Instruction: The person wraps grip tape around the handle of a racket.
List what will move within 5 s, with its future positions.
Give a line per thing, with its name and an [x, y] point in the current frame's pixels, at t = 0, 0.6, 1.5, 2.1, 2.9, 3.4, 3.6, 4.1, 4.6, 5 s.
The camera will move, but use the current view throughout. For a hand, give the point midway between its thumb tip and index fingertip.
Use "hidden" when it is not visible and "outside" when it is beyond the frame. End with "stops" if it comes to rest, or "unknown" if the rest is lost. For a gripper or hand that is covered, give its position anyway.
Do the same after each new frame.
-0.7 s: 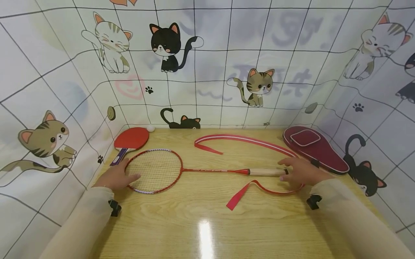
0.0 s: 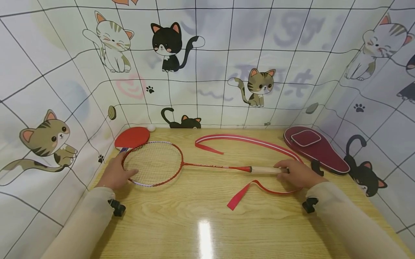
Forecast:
red badminton racket: [202, 166] [204, 159] [206, 149] [195, 144] [191, 143] [186, 141] [184, 141] [179, 137] [179, 139] [179, 142]
left hand: [135, 160] [135, 150] [130, 143] [129, 138] [138, 137] [177, 143] [186, 144] [204, 151] [208, 155] [208, 159]
right hand: [278, 172] [283, 170] [283, 168] [269, 173] [255, 175] [248, 177] [246, 178] [240, 176] [237, 177] [245, 174]

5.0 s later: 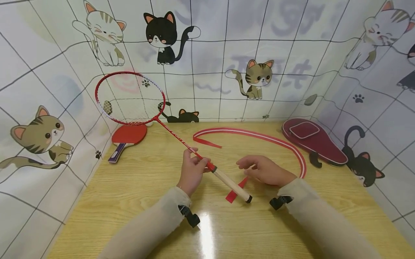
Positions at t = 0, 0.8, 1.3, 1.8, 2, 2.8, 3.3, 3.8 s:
right hand: [243, 167] [240, 175] [234, 157] [223, 160] [224, 165] [219, 156] [216, 163] [213, 169]

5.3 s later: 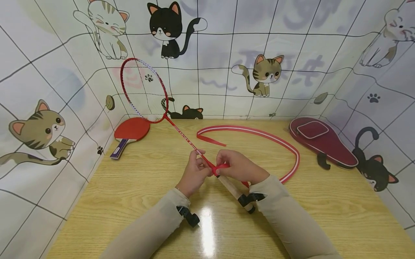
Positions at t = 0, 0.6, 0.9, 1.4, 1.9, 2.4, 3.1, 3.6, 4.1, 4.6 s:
red grip tape strip: [292, 147] [295, 149] [295, 150] [295, 151] [296, 153] [295, 155] [295, 158] stops

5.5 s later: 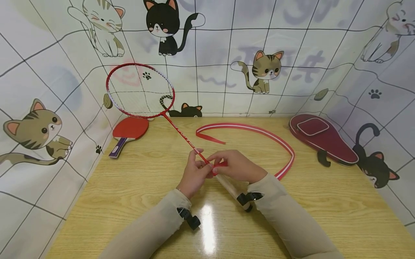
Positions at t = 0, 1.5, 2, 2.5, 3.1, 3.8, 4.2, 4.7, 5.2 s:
red grip tape strip: [292, 160] [289, 165] [288, 166] [285, 168] [283, 171] [280, 172] stops

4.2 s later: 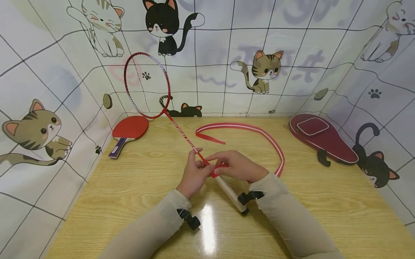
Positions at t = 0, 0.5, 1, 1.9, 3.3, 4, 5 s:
red grip tape strip: [279, 173] [278, 173] [278, 172] [278, 171] [276, 169] [273, 169] [270, 169]

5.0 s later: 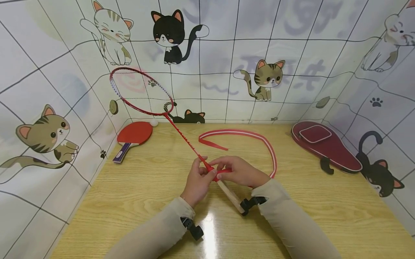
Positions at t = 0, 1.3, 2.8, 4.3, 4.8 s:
red grip tape strip: [272, 175] [269, 171] [264, 169] [261, 168] [260, 167]

